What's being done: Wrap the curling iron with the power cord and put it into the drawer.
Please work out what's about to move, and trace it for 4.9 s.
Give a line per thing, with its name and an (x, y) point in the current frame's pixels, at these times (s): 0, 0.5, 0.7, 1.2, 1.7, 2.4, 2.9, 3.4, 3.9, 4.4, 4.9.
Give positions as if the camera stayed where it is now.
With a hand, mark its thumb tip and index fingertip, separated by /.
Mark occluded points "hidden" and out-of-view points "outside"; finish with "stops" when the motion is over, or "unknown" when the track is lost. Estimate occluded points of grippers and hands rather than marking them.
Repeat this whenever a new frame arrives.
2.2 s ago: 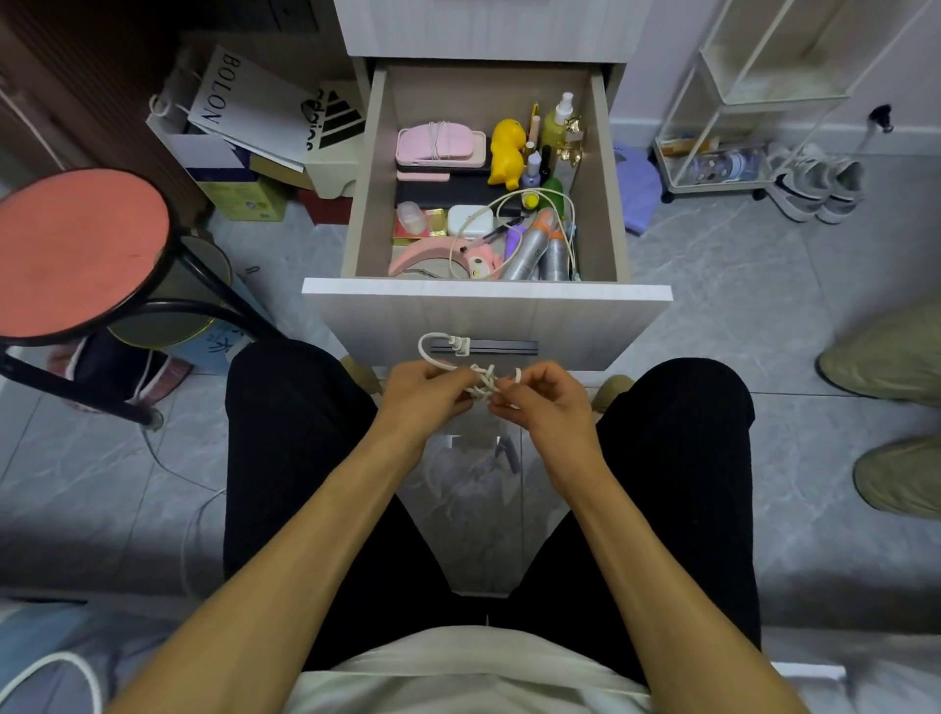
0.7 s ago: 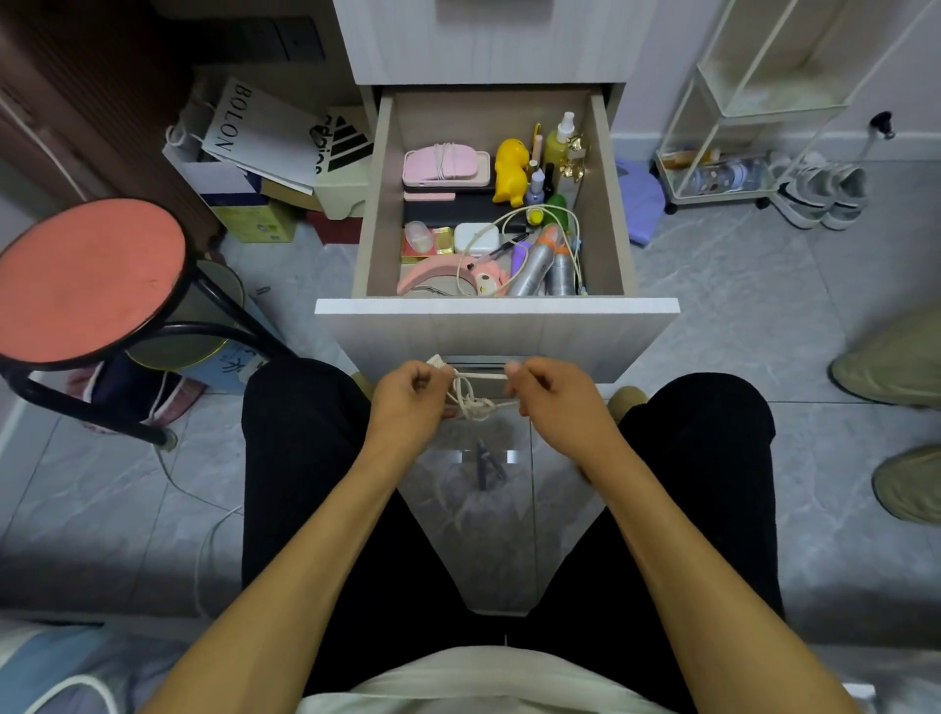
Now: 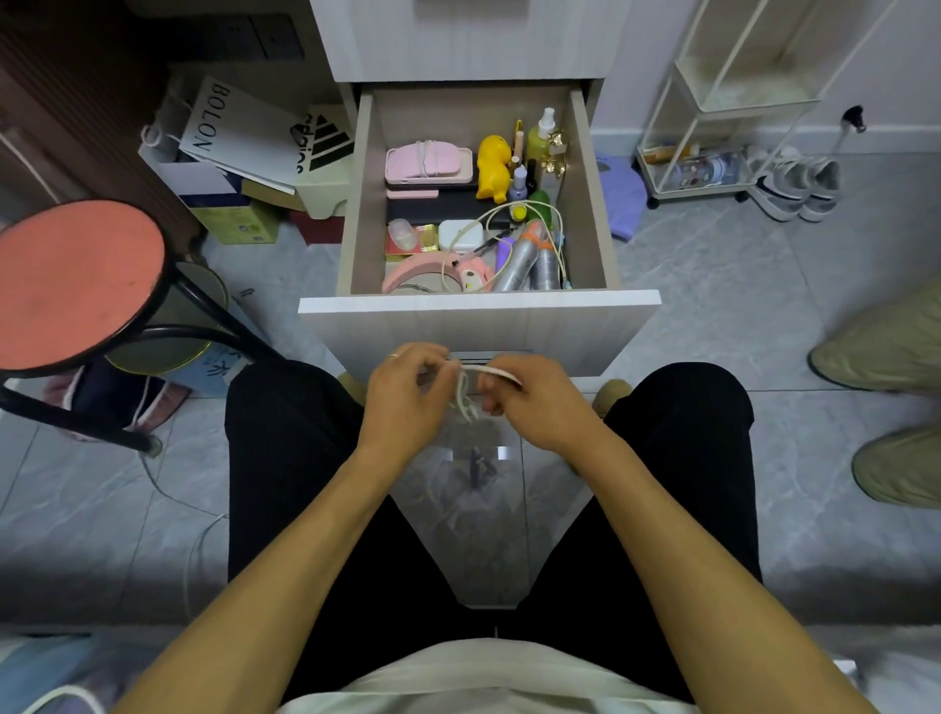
purple curling iron with white power cord: (476, 465) (479, 469) (474, 475) (473, 464) (453, 451) (476, 479) (472, 470) (471, 473) (463, 479) (453, 486) (457, 489)
left hand: (452, 362)/(451, 370) (443, 357)/(448, 374) (432, 364)/(431, 390) (412, 350)/(419, 366) (414, 359)/(427, 377) (412, 351)/(420, 370) (447, 368)/(430, 369) (451, 385)/(455, 382) (440, 375)/(440, 381) (430, 391)/(432, 394) (432, 377)/(429, 380)
right hand: (491, 378)/(483, 397) (472, 372)/(483, 399) (472, 386)/(486, 414) (476, 361)/(475, 361) (467, 397)/(461, 392) (458, 417)/(455, 415) (482, 379)/(486, 383) (468, 379)/(448, 365) (459, 376)/(457, 377) (441, 387)/(438, 386) (451, 376)/(450, 393)

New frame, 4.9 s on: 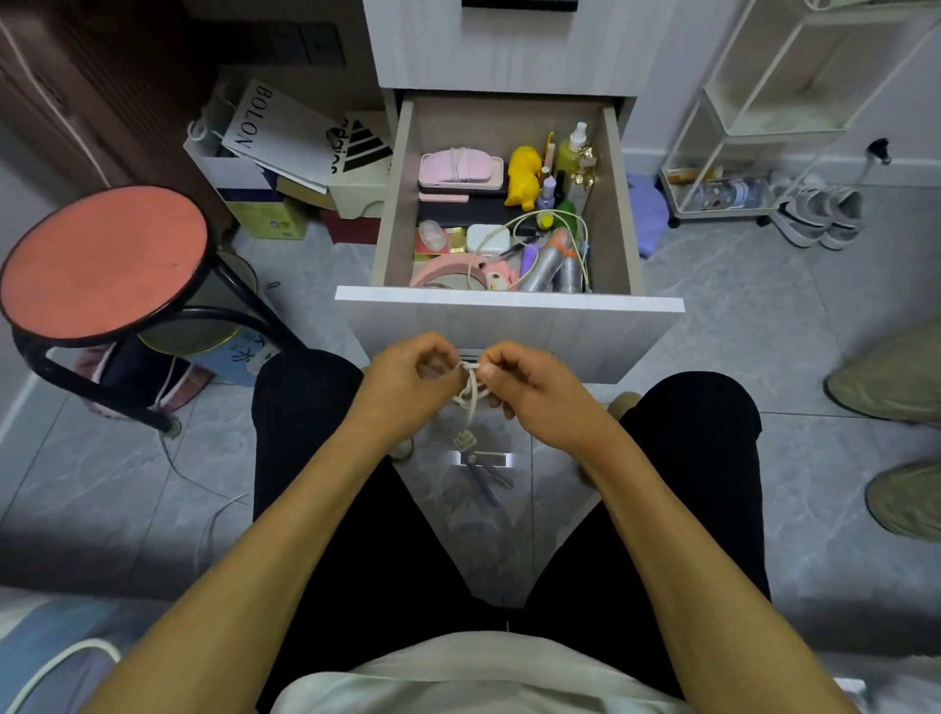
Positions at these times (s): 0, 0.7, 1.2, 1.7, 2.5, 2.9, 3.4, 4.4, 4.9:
purple curling iron with white power cord: (481, 476) (485, 473) (484, 468) (481, 466) (498, 451) (515, 454) (499, 466) stops
left hand: (462, 368)/(459, 369) (424, 374)/(444, 359) (461, 362)/(474, 363) (456, 362)/(470, 360) (445, 357)/(448, 362) (467, 365)/(476, 372) (484, 368)/(491, 375) (483, 365)/(491, 366) (481, 371)/(484, 364)
right hand: (481, 366)/(480, 382) (494, 350)/(501, 383) (502, 352)/(491, 380) (518, 359)/(507, 377) (534, 366)/(529, 377) (529, 376)/(544, 355) (501, 396)/(513, 358) (500, 410)/(494, 395) (500, 393)/(508, 400)

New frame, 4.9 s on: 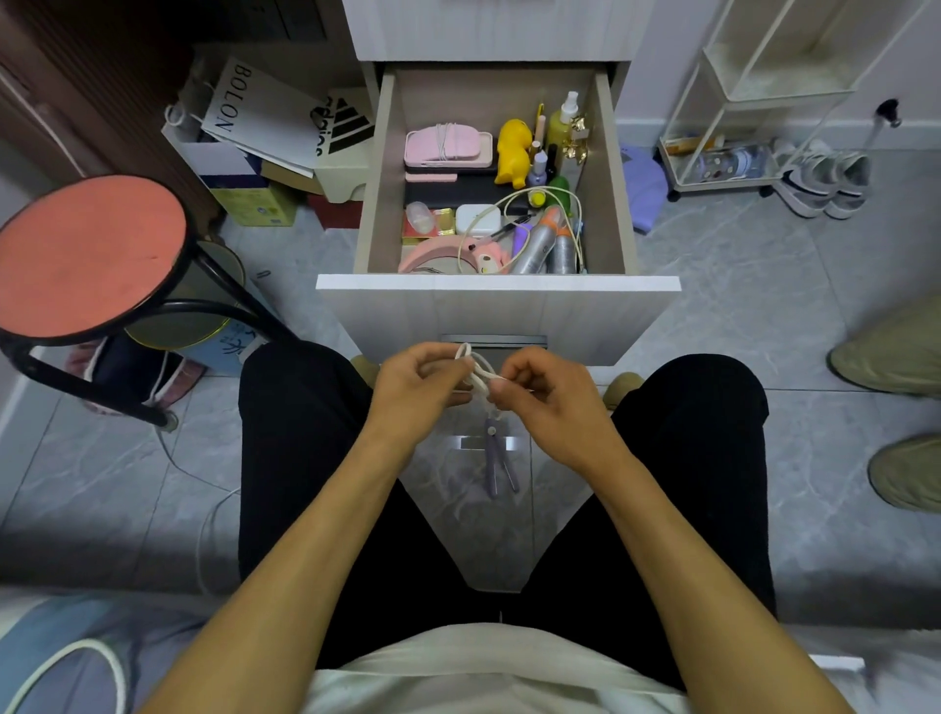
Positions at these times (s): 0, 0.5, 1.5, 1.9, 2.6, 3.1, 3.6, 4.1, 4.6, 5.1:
purple curling iron with white power cord: (496, 456) (501, 456) (496, 463) (501, 462) (504, 460) (505, 459) (505, 457) (509, 455) (517, 459) (525, 458)
left hand: (470, 359)/(473, 351) (473, 376)/(475, 356) (455, 371)/(457, 359) (458, 372)/(459, 368) (471, 364)/(466, 363) (471, 359)/(477, 350) (473, 361)/(465, 362) (467, 364)/(463, 366) (476, 367)/(479, 364) (469, 345)/(469, 343)
right hand: (490, 381)/(498, 388) (528, 359)/(519, 373) (482, 354)/(510, 389) (499, 355)/(513, 402) (513, 361)/(510, 382) (489, 363)/(481, 357) (498, 353)/(505, 361) (509, 369)/(515, 376) (507, 375)/(503, 373) (538, 369)/(537, 376)

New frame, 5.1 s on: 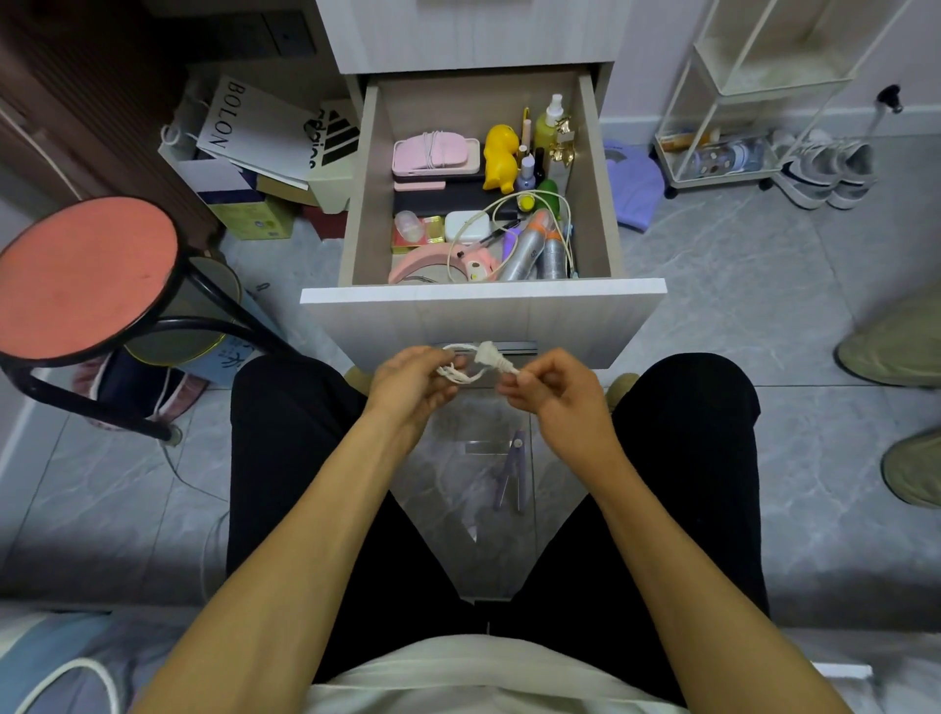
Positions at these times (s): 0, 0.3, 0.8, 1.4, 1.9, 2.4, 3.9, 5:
purple curling iron with white power cord: (510, 468) (506, 469) (495, 485) (482, 486) (475, 492) (484, 491) (478, 490) (492, 487)
left hand: (453, 355)/(453, 354) (446, 369)/(449, 361) (432, 364)/(445, 360) (429, 345)/(445, 343) (440, 345)/(443, 354) (445, 361)/(445, 353) (405, 345)/(413, 346) (467, 367)/(480, 361)
right hand: (521, 377)/(520, 385) (520, 349)/(515, 345) (486, 384)/(477, 391) (465, 359)/(463, 345) (471, 351)/(470, 344) (462, 356)/(467, 356) (463, 348)/(460, 357) (488, 343)/(489, 369)

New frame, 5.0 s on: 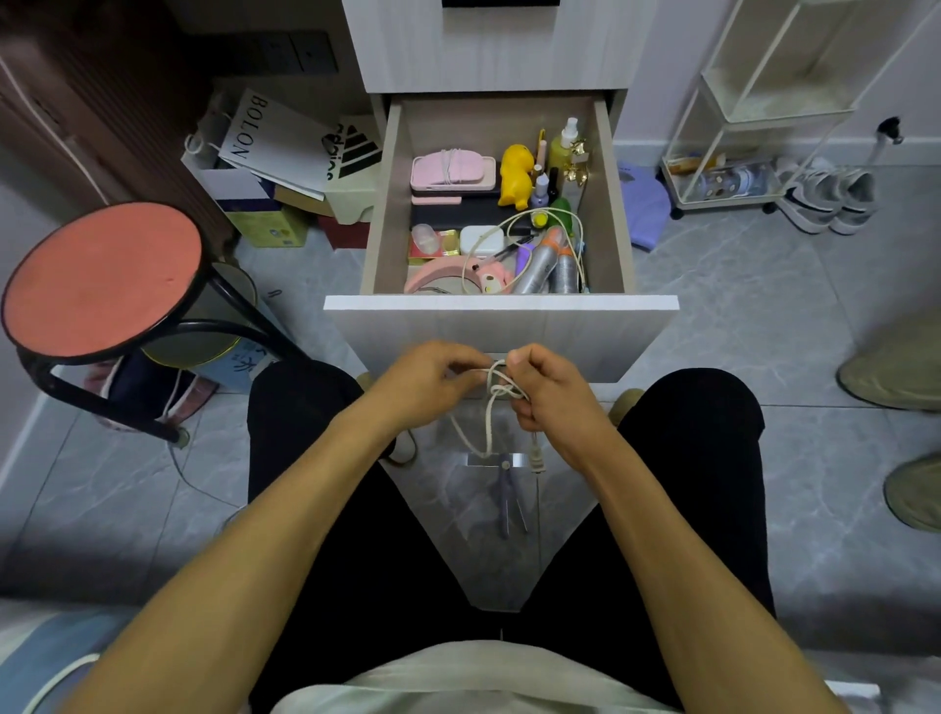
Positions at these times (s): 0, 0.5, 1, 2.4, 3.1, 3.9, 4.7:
left hand: (486, 376)/(499, 371) (496, 383)/(518, 359) (460, 362)/(465, 364) (499, 385)/(499, 375) (467, 378)/(472, 380) (463, 377)/(469, 384) (465, 361)/(472, 370)
right hand: (508, 353)/(509, 379) (514, 366)/(509, 389) (523, 362)/(524, 393) (516, 368)/(512, 368) (482, 394)/(495, 392) (546, 383)/(544, 365) (495, 377)/(490, 361)

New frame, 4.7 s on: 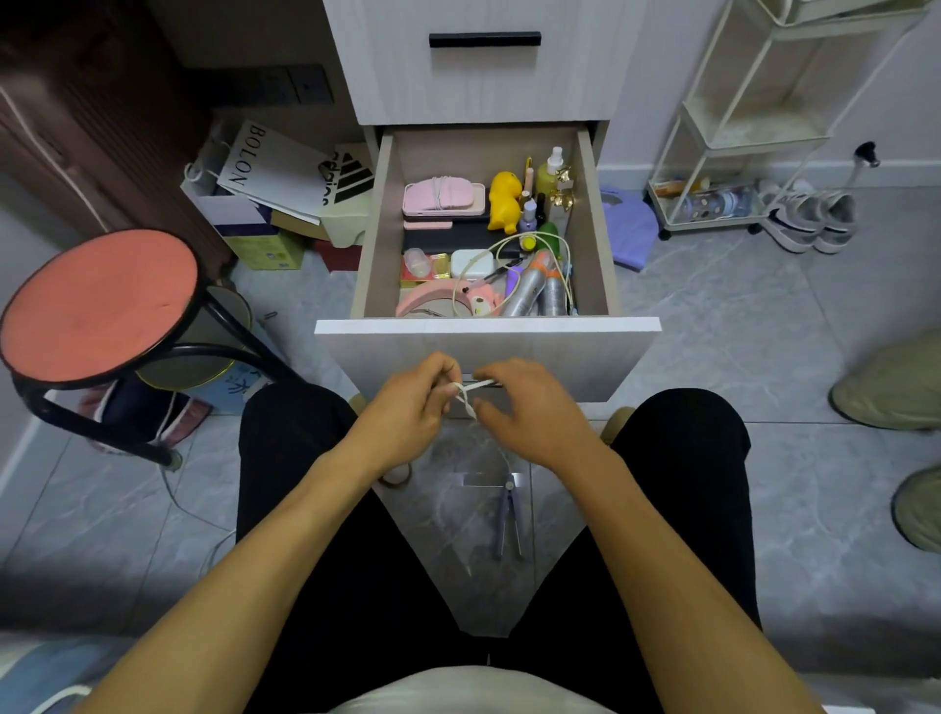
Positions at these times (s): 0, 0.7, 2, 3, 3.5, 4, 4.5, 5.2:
purple curling iron with white power cord: (506, 514) (502, 520) (493, 525) (478, 530) (467, 542) (473, 541) (477, 550) (493, 548)
left hand: (450, 382)/(456, 391) (448, 375)/(452, 385) (445, 390)/(453, 392) (430, 378)/(436, 375) (434, 389)/(441, 388) (436, 397)/(431, 417) (428, 398)/(422, 428) (483, 401)/(489, 420)
right hand: (480, 397)/(475, 381) (468, 389)/(465, 328) (481, 383)/(480, 404) (449, 408)/(438, 392) (464, 388)/(465, 402) (486, 403)/(486, 429) (489, 391)/(494, 415) (493, 389)/(506, 435)

